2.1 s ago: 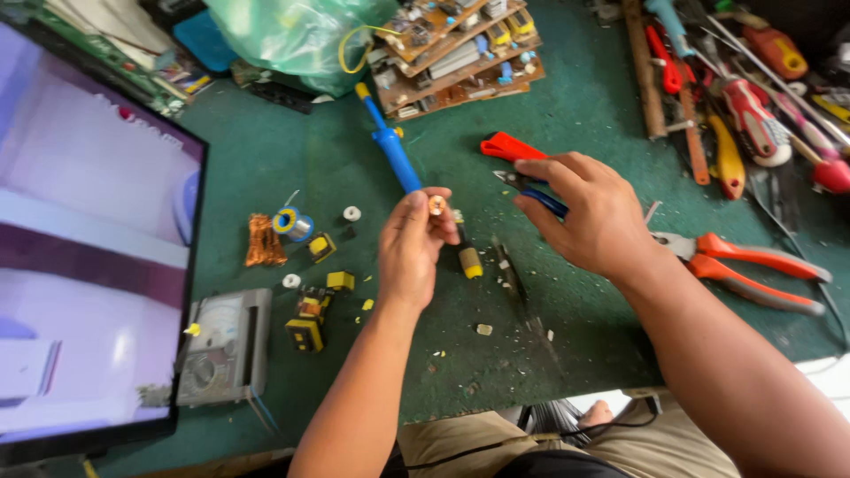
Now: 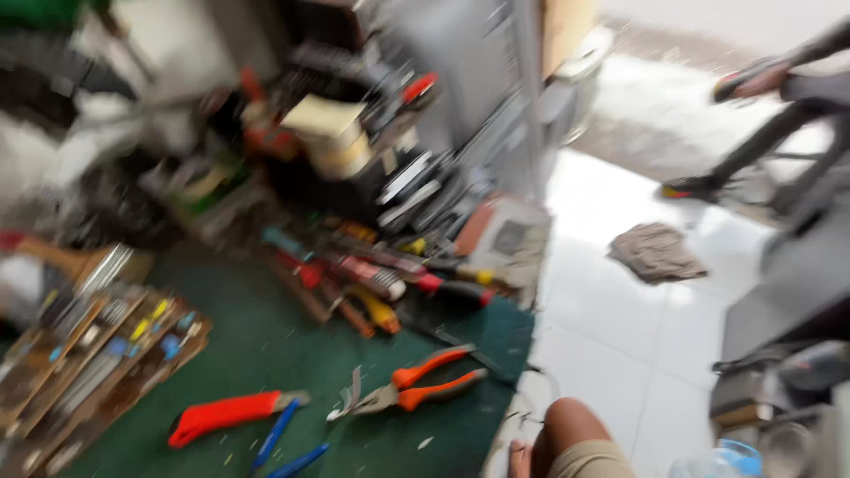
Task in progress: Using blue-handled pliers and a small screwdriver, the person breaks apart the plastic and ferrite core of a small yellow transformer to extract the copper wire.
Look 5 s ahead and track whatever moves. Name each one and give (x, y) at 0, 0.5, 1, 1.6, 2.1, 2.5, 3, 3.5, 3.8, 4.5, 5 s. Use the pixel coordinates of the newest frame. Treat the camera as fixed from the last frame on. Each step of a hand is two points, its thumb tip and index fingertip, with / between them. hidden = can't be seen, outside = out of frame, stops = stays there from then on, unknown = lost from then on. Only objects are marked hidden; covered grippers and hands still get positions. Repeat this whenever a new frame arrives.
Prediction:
black tweezers: hidden hidden hidden outside outside outside (362, 472) outside outside outside outside

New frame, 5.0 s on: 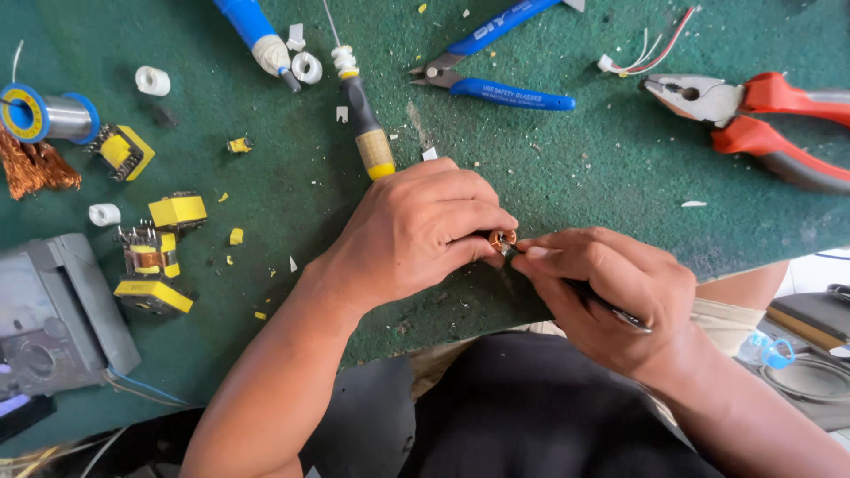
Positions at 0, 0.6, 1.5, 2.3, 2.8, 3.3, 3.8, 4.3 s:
black tweezers: (579, 287) (599, 277) (631, 264) (600, 250) (568, 283) (603, 268) (599, 249) (555, 285)
left hand: (511, 248)/(507, 229) (499, 260)/(507, 230) (504, 255)/(509, 236) (497, 258)/(502, 244) (504, 255)/(504, 240) (500, 264)/(503, 241) (501, 265)/(501, 249) (501, 253)/(499, 238)
right hand: (522, 271)/(538, 269) (534, 262)/(557, 266) (557, 257)/(585, 260) (531, 254)/(553, 245) (510, 262)/(519, 265) (539, 256)/(563, 262) (536, 258)/(556, 249) (511, 263)/(524, 265)

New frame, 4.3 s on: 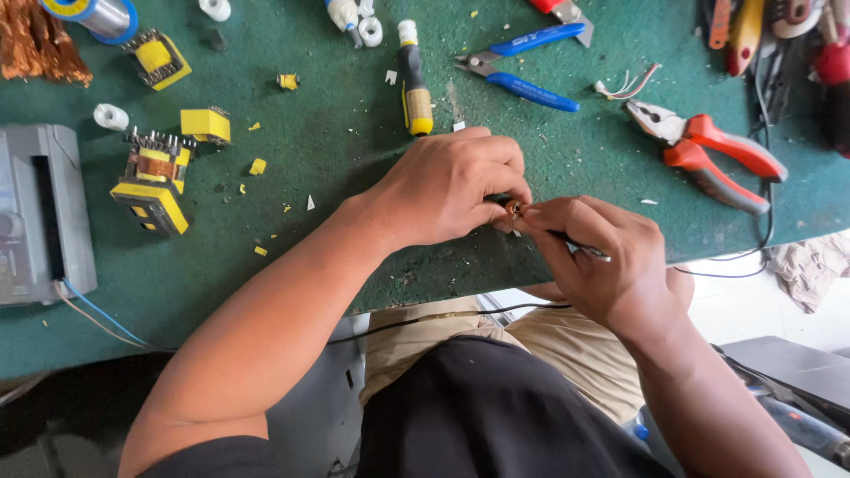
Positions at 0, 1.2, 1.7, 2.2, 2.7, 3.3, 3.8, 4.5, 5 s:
small copper wire coil: (514, 208) (474, 87) (490, 257) (473, 272) (466, 268) (463, 266) (463, 267) (466, 277) (465, 278)
black tweezers: (564, 238) outside outside (599, 369) (514, 304) (490, 295) (481, 303) outside outside
left hand: (512, 219)/(515, 204) (456, 87)/(480, 33) (500, 270)/(488, 253) (481, 279)/(458, 279) (471, 267)/(442, 283) (467, 257)/(432, 285) (465, 258)/(435, 286) (473, 266)/(439, 297) (476, 272)/(435, 300)
right hand: (528, 218)/(541, 220) (540, 190)/(557, 171) (539, 264)/(560, 252) (526, 292)/(545, 291) (506, 296)/(530, 294) (497, 292)/(517, 292) (492, 292)/(512, 299) (481, 310)/(486, 327) (502, 297)/(526, 296)

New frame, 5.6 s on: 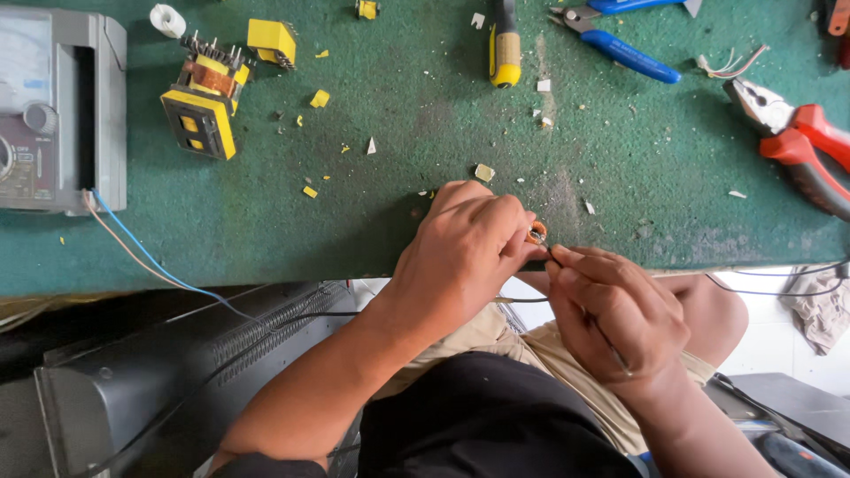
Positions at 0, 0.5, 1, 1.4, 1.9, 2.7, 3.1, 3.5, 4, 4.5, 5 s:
small copper wire coil: (535, 232) (537, 236) (529, 160) outside outside outside outside outside outside outside outside
blue-handled cutting pliers: (616, 27) (616, 27) (616, 27) (616, 27) (588, 0) (604, 23) (626, 3) (621, 10) outside (624, 10) (607, 23)
black tweezers: (590, 315) (691, 286) (753, 122) (732, 30) outside stops
left hand: (541, 235)/(504, 248) (549, 243)/(504, 250) (513, 171)/(528, 129) outside outside outside outside (500, 5)/outside outside (501, 1)/outside (509, 7)/outside
right hand: (547, 272)/(567, 283) (602, 241)/(621, 247) (679, 152)/(713, 95) (652, 23)/outside (603, 36)/(607, 16) (589, 48)/outside (588, 19)/outside (582, 30)/outside outside (588, 32)/outside (574, 43)/outside

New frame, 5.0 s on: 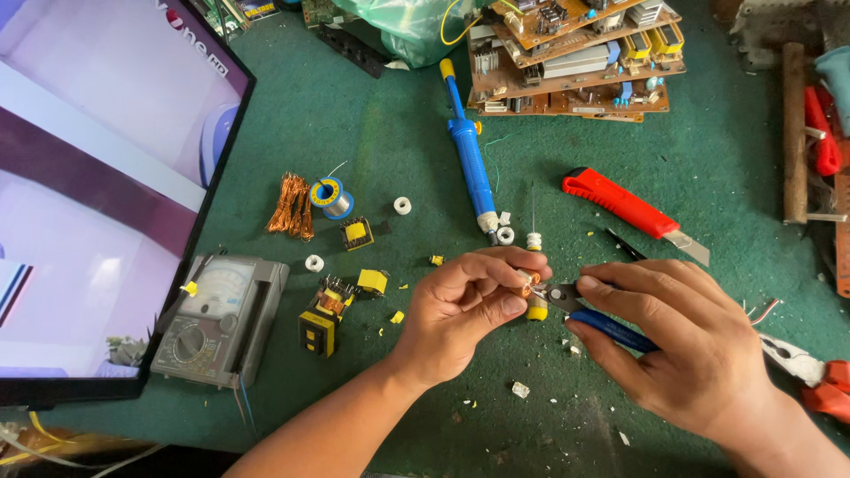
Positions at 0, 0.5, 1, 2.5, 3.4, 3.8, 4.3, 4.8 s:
small copper wire coil: (529, 281) (535, 291) (536, 286) (538, 281) (513, 257) (530, 273) (553, 304) (533, 286)
blue-handled cutting pliers: (595, 313) (601, 317) (579, 313) (591, 337) (626, 299) (612, 301) (635, 291) (616, 312)
left hand: (522, 303)/(521, 291) (531, 311)/(531, 305) (532, 302)/(532, 295) (528, 294)/(534, 286) (504, 271)/(514, 241) (516, 284)/(531, 255) (540, 308)/(558, 285) (519, 289)/(544, 264)
right hand: (571, 326)/(585, 294) (579, 333)/(583, 300) (569, 324)/(559, 330) (572, 306)/(564, 339) (591, 309)/(604, 276) (579, 311)/(591, 278) (603, 300)/(618, 267) (589, 325)/(599, 295)

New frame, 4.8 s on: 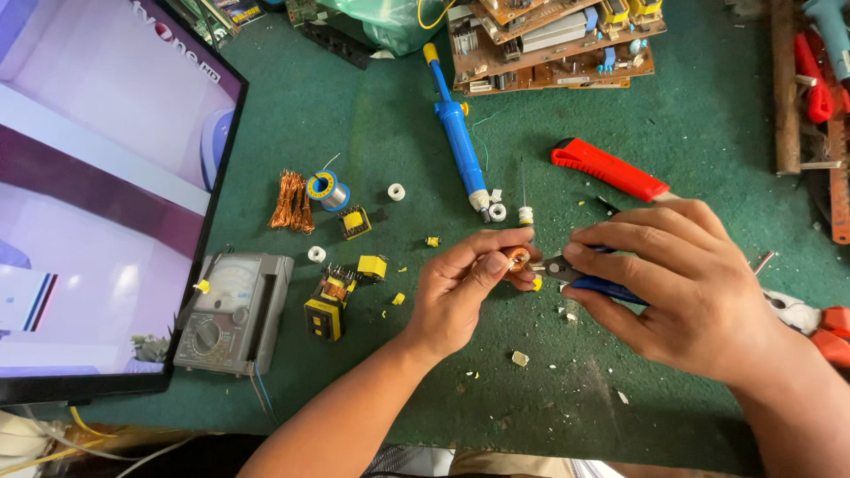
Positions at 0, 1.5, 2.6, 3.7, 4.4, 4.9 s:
small copper wire coil: (515, 258) (518, 252) (529, 253) (502, 243) (510, 239) (588, 386)
blue-handled cutting pliers: (590, 274) (623, 275) (615, 269) (619, 293) (562, 335) (562, 335)
small yellow and black screwdriver: (530, 260) (530, 260) (530, 260) (530, 260) (541, 266) (737, 201)
left hand: (501, 261)/(526, 236) (505, 263)/(522, 238) (525, 270)/(517, 258) (494, 259)/(490, 234) (505, 252)/(512, 215) (580, 391)/(576, 383)
right hand: (568, 290)/(574, 259) (579, 289)/(580, 260) (571, 284)/(575, 259) (573, 311)/(559, 289) (534, 291)/(541, 256) (752, 205)/(758, 180)

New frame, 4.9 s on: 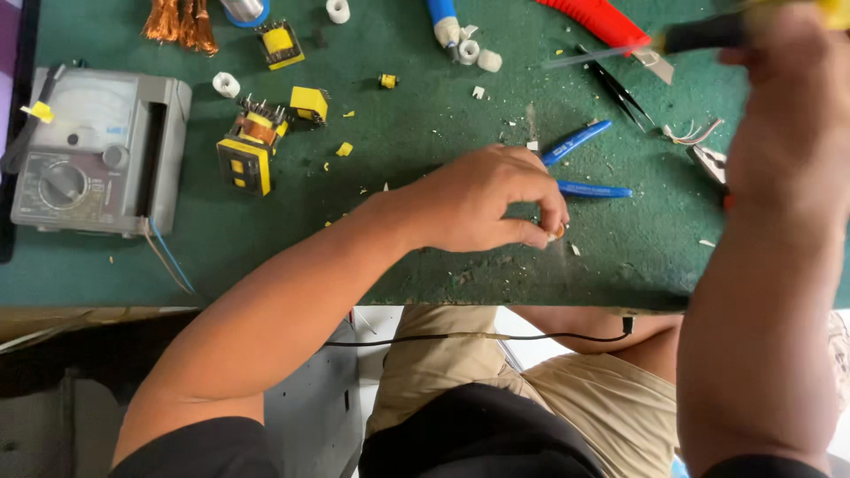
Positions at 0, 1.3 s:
small yellow and black screwdriver: (744, 27) (716, 179)
right hand: (756, 32)/(766, 5) (819, 149)/(712, 199)

